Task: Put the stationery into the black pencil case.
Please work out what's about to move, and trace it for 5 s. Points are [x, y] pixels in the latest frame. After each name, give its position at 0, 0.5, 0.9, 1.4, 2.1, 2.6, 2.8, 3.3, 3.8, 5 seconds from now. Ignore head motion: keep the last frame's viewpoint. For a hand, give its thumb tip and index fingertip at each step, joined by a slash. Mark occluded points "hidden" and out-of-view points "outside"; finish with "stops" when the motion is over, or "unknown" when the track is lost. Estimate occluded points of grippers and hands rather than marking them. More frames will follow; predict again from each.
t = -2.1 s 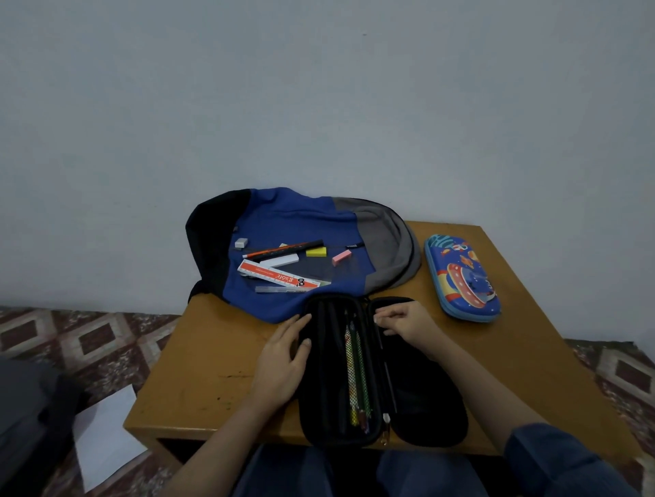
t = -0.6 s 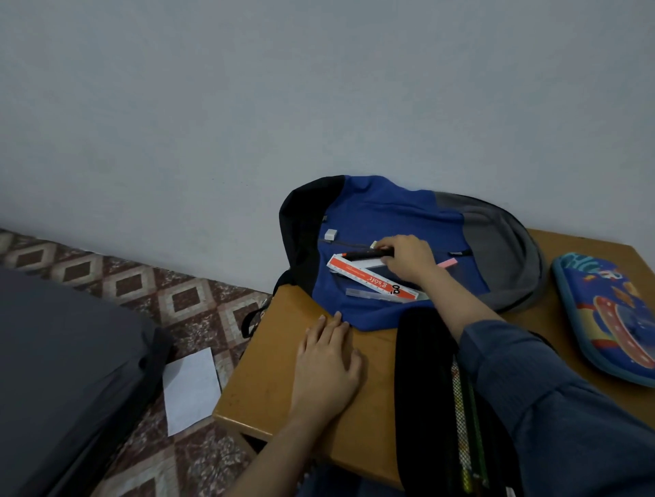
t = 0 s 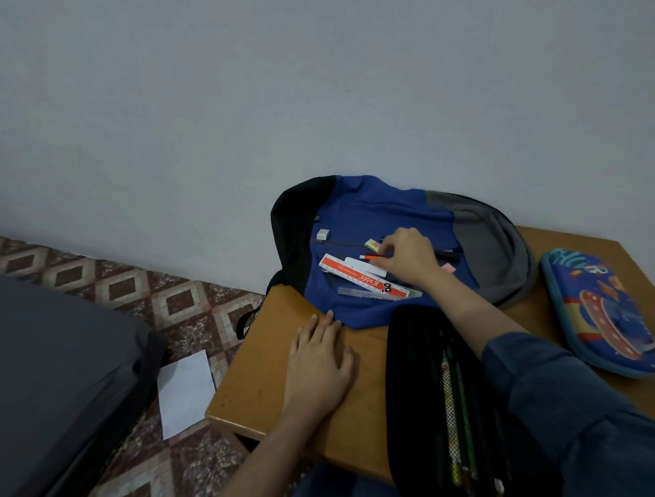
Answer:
red and white ruler: [363, 278] [377, 251] [391, 253] stops
slim black pen: hidden [370, 280] [360, 278] [376, 243] [491, 300] [509, 337] [503, 344] [500, 400] [502, 411] hidden
clear pen with yellow tip: [369, 294] [369, 294] [369, 294] [369, 294] [369, 294] [369, 294] [369, 294] [369, 294] [369, 294] [382, 274]
left hand: [350, 339]/[342, 310] [349, 339]/[341, 310] [351, 339]/[341, 312] [350, 342]/[341, 313] [349, 335]/[340, 310] [403, 372]/[415, 347] [401, 369]/[414, 347] [399, 370]/[414, 347] [404, 366]/[411, 343] [347, 341]/[340, 311]
right hand: [371, 257]/[379, 251] [379, 260]/[382, 245] [370, 278]/[366, 276] [379, 248]/[377, 244] [483, 300]/[488, 242] [503, 331]/[511, 278] [498, 337]/[499, 283] [491, 364]/[478, 335] [488, 373]/[478, 346] [392, 282]/[392, 281]

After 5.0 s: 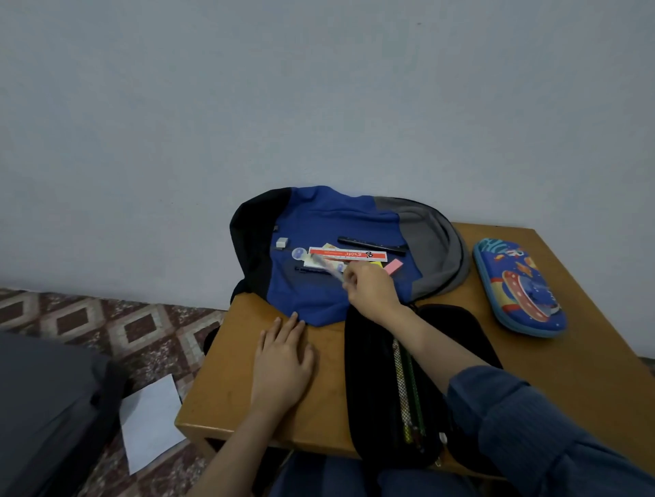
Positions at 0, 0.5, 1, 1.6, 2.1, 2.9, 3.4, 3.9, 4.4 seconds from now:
clear pen with yellow tip: [336, 272] [450, 292] [489, 314] [474, 320] [465, 325] [457, 381] stops
left hand: [310, 336]/[302, 311] [384, 335]/[370, 297] [452, 410]/[427, 337] [452, 405]/[427, 338] [451, 406]/[427, 338] [450, 407]/[426, 338] [371, 325]/[361, 293] [316, 327]/[309, 300] [315, 326]/[309, 298]
right hand: [347, 279]/[347, 278] [440, 292]/[457, 248] [474, 315]/[500, 261] [459, 320]/[479, 268] [453, 329]/[455, 268] [448, 350]/[437, 328] [442, 330]/[438, 309] [380, 273]/[374, 272] [361, 258]/[359, 254]

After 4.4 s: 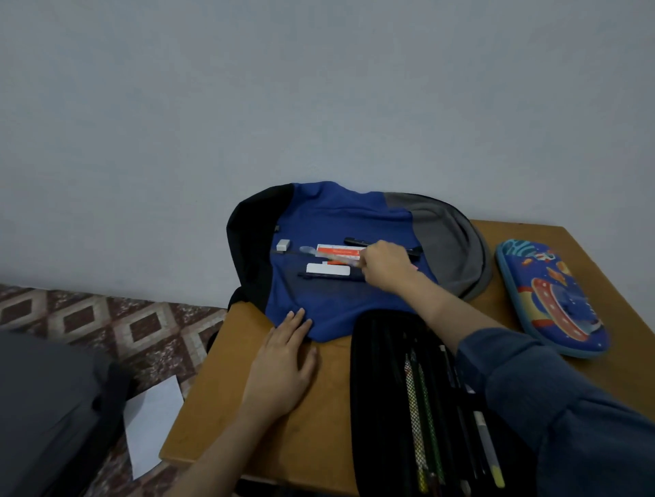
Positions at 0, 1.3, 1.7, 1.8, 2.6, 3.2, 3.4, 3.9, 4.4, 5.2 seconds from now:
patterned ruler with round end: [346, 259] [369, 255] stops
orange pen: [336, 262] [355, 245] [400, 259] [423, 267] [502, 336] [487, 346] [485, 353] [483, 403] [486, 409] hidden
dark blue pen: [339, 278] [339, 278] [339, 278] [339, 278] [339, 278] [339, 278] [339, 278] [339, 278] [339, 278] [339, 294]
left hand: [317, 344]/[311, 310] [317, 344]/[313, 310] [317, 342]/[310, 314] [322, 330]/[311, 312] [457, 400]/[455, 357] [456, 400]/[454, 357] [457, 400]/[456, 358] [461, 407]/[454, 358] [465, 406]/[456, 358] [314, 346]/[304, 312]
right hand: [369, 264]/[367, 259] [353, 245]/[353, 234] [398, 245]/[394, 202] [423, 249]/[425, 200] [488, 314]/[500, 274] [480, 312]/[477, 285] [480, 321]/[475, 295] [472, 357]/[461, 340] [475, 365]/[462, 344] [360, 293]/[351, 285]

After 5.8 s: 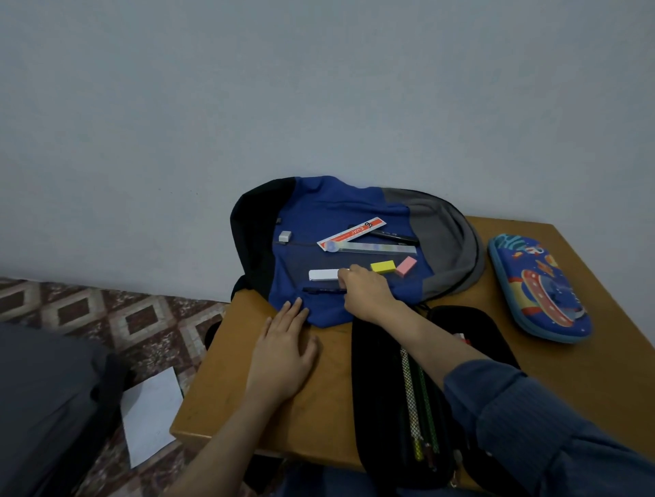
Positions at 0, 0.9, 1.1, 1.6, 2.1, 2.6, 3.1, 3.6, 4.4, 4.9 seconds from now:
patterned ruler with round end: [372, 248] [372, 248] [372, 248] [372, 248] [372, 248] [372, 248] [372, 248] [372, 248] [359, 262] [381, 209]
dark blue pen: [340, 290] [469, 261] [507, 295] [525, 338] [513, 379] [529, 415] [514, 399] stops
left hand: [317, 328]/[308, 297] [314, 329]/[306, 302] [352, 314]/[341, 295] [448, 388]/[443, 346] [446, 389]/[443, 348] [447, 388]/[445, 347] [392, 323]/[387, 291] [323, 322]/[313, 287] stops
right hand: [347, 292]/[343, 279] [452, 255]/[467, 239] [486, 282]/[505, 256] [497, 308]/[503, 270] [480, 336]/[471, 304] [481, 359]/[468, 325] [464, 322]/[460, 308] [391, 254]/[387, 259] [367, 262]/[362, 248] [380, 210]/[379, 216]

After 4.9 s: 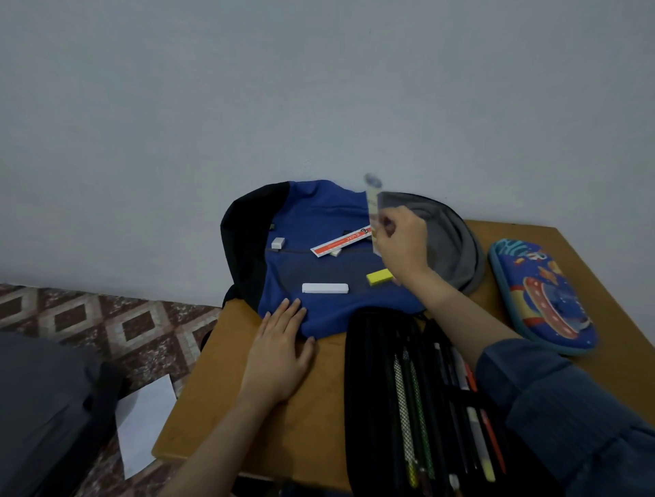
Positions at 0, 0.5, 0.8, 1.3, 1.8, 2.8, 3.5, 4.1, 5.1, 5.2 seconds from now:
patterned ruler with round end: [376, 215] [414, 267] [414, 317] [421, 323] [388, 346] [359, 406] stops
left hand: [314, 335]/[306, 297] [379, 354]/[374, 354] [382, 375]/[362, 369] [376, 366]/[361, 378] [350, 359]/[357, 370] [345, 348]/[359, 356] [316, 320]/[315, 299] [322, 330]/[310, 297] stops
right hand: [374, 216]/[375, 222] [424, 257]/[419, 259] [421, 299]/[424, 300] [439, 305]/[437, 313] [409, 333]/[401, 340] [357, 369]/[374, 382] [378, 388]/[369, 373] [368, 258]/[368, 265] [350, 237]/[345, 235] [357, 224]/[352, 224]

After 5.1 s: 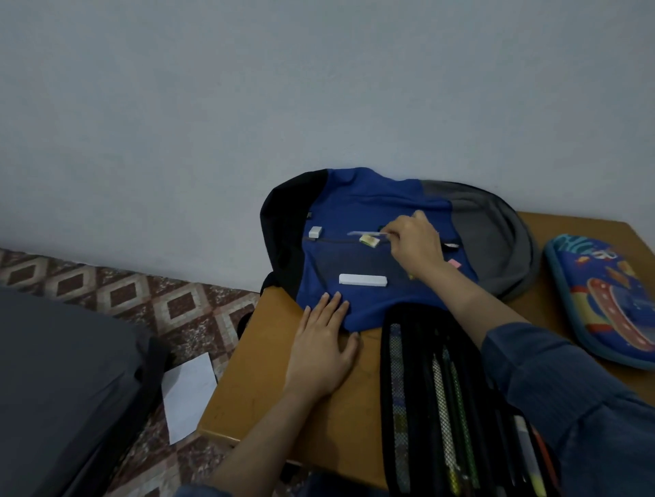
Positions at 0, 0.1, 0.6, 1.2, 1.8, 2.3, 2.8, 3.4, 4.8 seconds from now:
red and white ruler: [384, 235] [391, 220] [453, 250] [463, 341] [478, 355] [461, 365] [470, 358] [466, 360] [397, 402]
left hand: [359, 325]/[348, 291] [357, 326]/[347, 291] [377, 337]/[364, 297] [428, 393]/[394, 392] [424, 393]/[391, 381] [426, 401]/[393, 382] [429, 418]/[394, 382] [419, 396]/[388, 410] [332, 307]/[331, 290]
right hand: [390, 227]/[384, 226] [399, 214]/[393, 214] [459, 239]/[463, 242] [475, 319]/[476, 331] [472, 334]/[461, 343] [465, 350]/[469, 360] [482, 342]/[478, 356] [479, 350]/[474, 361] [403, 357]/[399, 351]

